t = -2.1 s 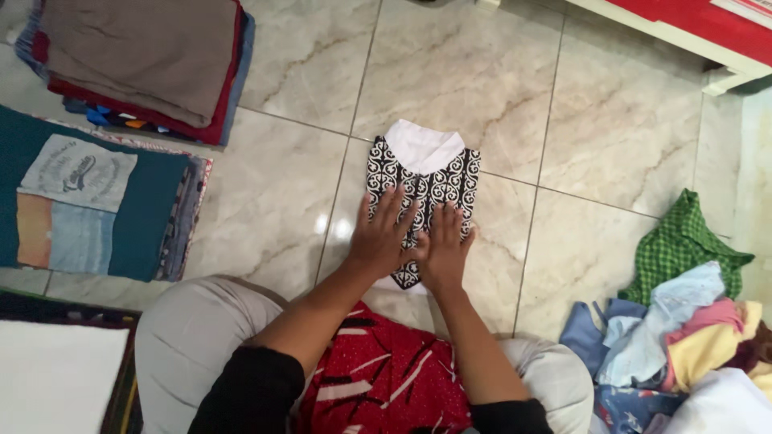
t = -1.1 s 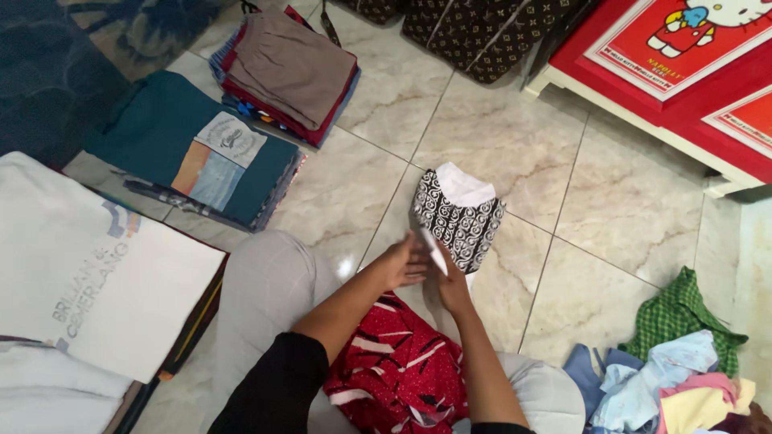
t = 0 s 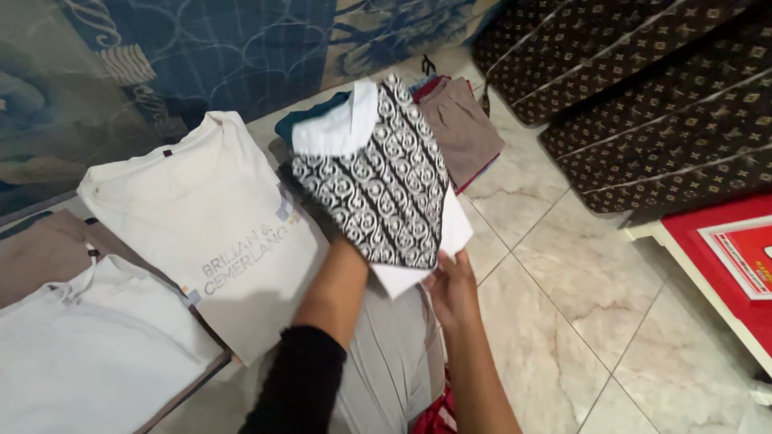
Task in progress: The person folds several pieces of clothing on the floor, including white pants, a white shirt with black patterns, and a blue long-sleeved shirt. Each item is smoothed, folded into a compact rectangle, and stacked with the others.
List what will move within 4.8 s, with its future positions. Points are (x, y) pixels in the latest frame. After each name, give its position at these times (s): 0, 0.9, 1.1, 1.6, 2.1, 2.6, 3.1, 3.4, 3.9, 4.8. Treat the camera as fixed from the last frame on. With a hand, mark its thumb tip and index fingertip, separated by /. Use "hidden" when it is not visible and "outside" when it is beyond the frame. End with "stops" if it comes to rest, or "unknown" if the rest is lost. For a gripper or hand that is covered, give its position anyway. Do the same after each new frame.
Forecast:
white shirt with black patterned panel: (380, 187) (361, 160) (362, 160) (357, 167) stops
left hand: (376, 151)/(410, 151) (333, 114)/(347, 115) (332, 114)/(343, 116) (336, 117)/(326, 106) (409, 178)/(406, 156) (381, 120)/(371, 103) (453, 216)/(453, 181) (499, 380)/(506, 343) (479, 374)/(488, 355) outside
right hand: (442, 249)/(445, 227) (417, 197)/(428, 186) (419, 198)/(432, 190) (382, 208)/(416, 175) (375, 222)/(418, 179) (376, 219)/(423, 179) (443, 284)/(467, 251) (545, 423)/(555, 400) outside outside

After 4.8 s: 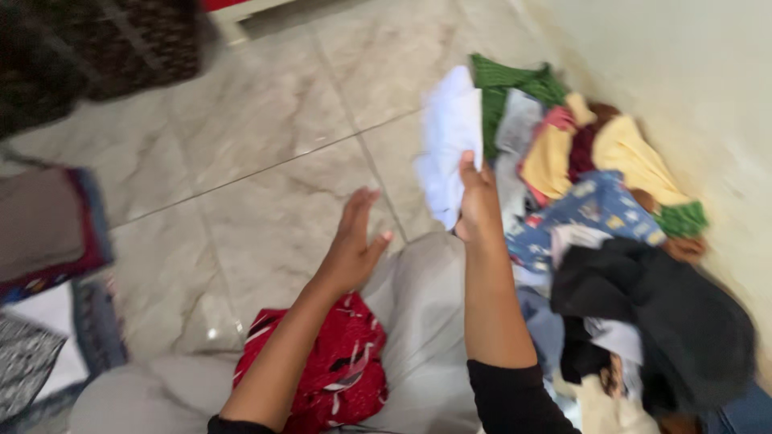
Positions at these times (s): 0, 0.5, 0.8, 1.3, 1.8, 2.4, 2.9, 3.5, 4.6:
white pants with patterned cuffs: (451, 145) (264, 243) (269, 243) (258, 242) (263, 244) (280, 220) (287, 220) stops
left hand: (384, 233)/(370, 195) (233, 254)/(216, 239) (238, 250)/(225, 254) (255, 246)/(248, 253) (276, 268)/(255, 237) (262, 255)/(237, 225) (268, 241)/(264, 230) (214, 223)/(209, 209) (275, 235)/(265, 204)
right hand: (468, 155)/(455, 152) (346, 193)/(354, 175) (291, 253)/(282, 230) (259, 278)/(253, 232) (306, 206)/(302, 186) (337, 185)/(336, 164) (295, 222)/(293, 197) (371, 173)/(391, 143) (297, 233)/(288, 205)

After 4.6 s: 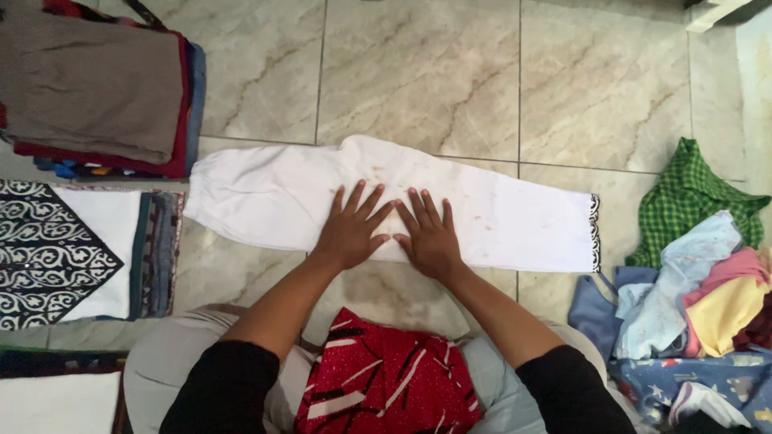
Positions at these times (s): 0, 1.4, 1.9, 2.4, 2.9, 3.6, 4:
white pants with patterned cuffs: (392, 205) (392, 205) (390, 202) (394, 205) (391, 198) (391, 191) (385, 146)
left hand: (387, 230)/(390, 191) (272, 175)/(241, 145) (219, 193)/(188, 174) (198, 197)/(173, 184) (190, 175)/(196, 169) (195, 164)/(199, 148) (188, 64)/(187, 62)
right hand: (402, 230)/(406, 196) (517, 191)/(537, 171) (558, 224)/(577, 214) (586, 247)/(602, 257) (594, 245)/(603, 243) (614, 217)/(615, 205) (647, 96)/(649, 93)

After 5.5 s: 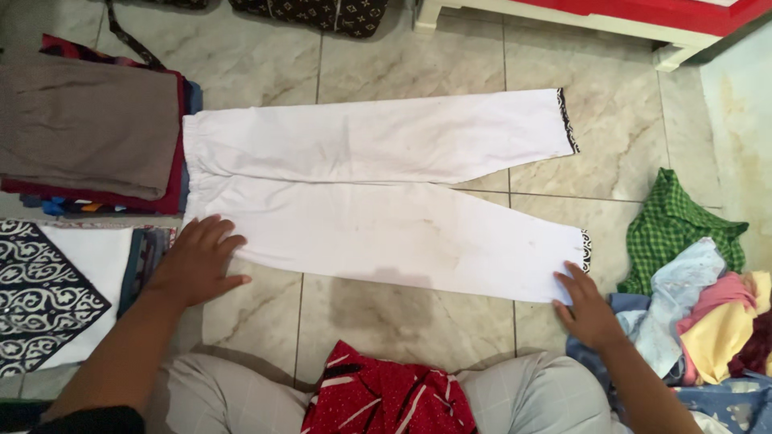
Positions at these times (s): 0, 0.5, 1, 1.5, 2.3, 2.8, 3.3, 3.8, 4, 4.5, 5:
white pants with patterned cuffs: (384, 190) (375, 210) (362, 201) (362, 201) (357, 219) (382, 253) (376, 262) (373, 255) (371, 257) (374, 239) (377, 234)
left hand: (247, 276)/(242, 235) (234, 283)/(231, 272) (296, 187)/(286, 153) (222, 154)/(220, 128) (151, 154)/(157, 144) (175, 243)/(190, 235) (175, 256)/(185, 255) (309, 288)/(302, 281) (323, 299)/(309, 257) (290, 268)/(263, 224) (249, 249)/(199, 224)
right hand: (553, 303)/(555, 273) (568, 308)/(565, 280) (368, 169)/(361, 141) (514, 112)/(514, 87) (588, 153)/(594, 152) (587, 315)/(589, 311) (580, 334)/(582, 328) (563, 268)/(581, 262) (551, 262)/(574, 263) (565, 245)/(581, 245) (560, 259)/(563, 261)

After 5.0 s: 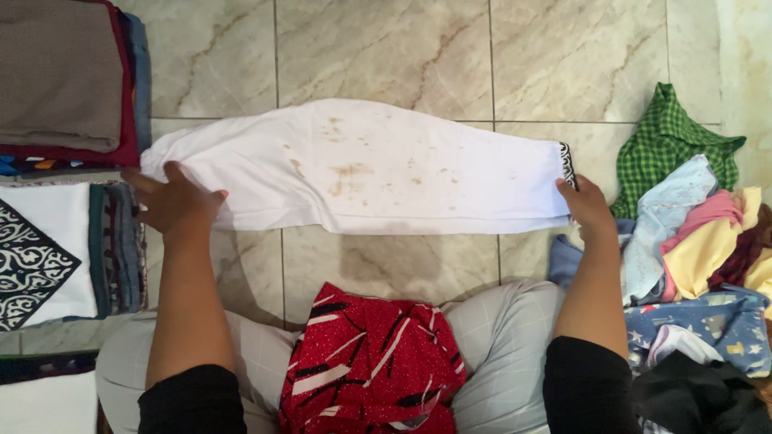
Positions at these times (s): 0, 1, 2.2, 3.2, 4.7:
white pants with patterned cuffs: (362, 169) (348, 178) (355, 180) (357, 185) (391, 179)
left hand: (222, 190)/(162, 165) (124, 181)/(106, 173) (137, 184)/(115, 182) (279, 161)/(268, 133) (483, 232)/(496, 162)
right hand: (557, 188)/(561, 190) (582, 187)/(582, 188) (586, 170)/(585, 181) (562, 164)/(571, 174) (606, 176)/(602, 169)

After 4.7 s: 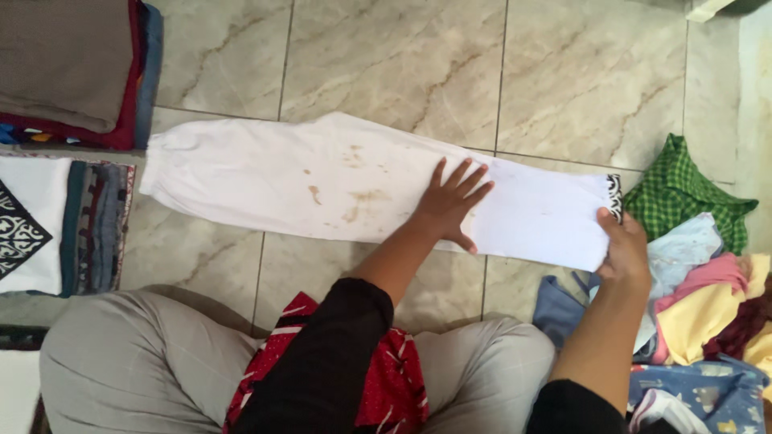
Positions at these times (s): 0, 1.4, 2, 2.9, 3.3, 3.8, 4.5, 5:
white pants with patterned cuffs: (380, 187) (344, 183) (339, 176) (339, 176) (329, 163) (314, 175) (263, 152) (257, 169)
left hand: (469, 252)/(490, 183) (480, 277)/(470, 272) (426, 204)/(431, 171) (420, 171)/(396, 126) (409, 195)/(380, 147) (379, 270)/(355, 197) (336, 204)/(354, 204) (332, 239)/(328, 233)
right hand: (599, 211)/(595, 204) (411, 170)/(424, 148) (428, 204)/(445, 179) (450, 173)/(482, 151) (470, 179)/(479, 182) (451, 173)/(467, 139) (200, 129)/(198, 130) (260, 141)/(251, 110)

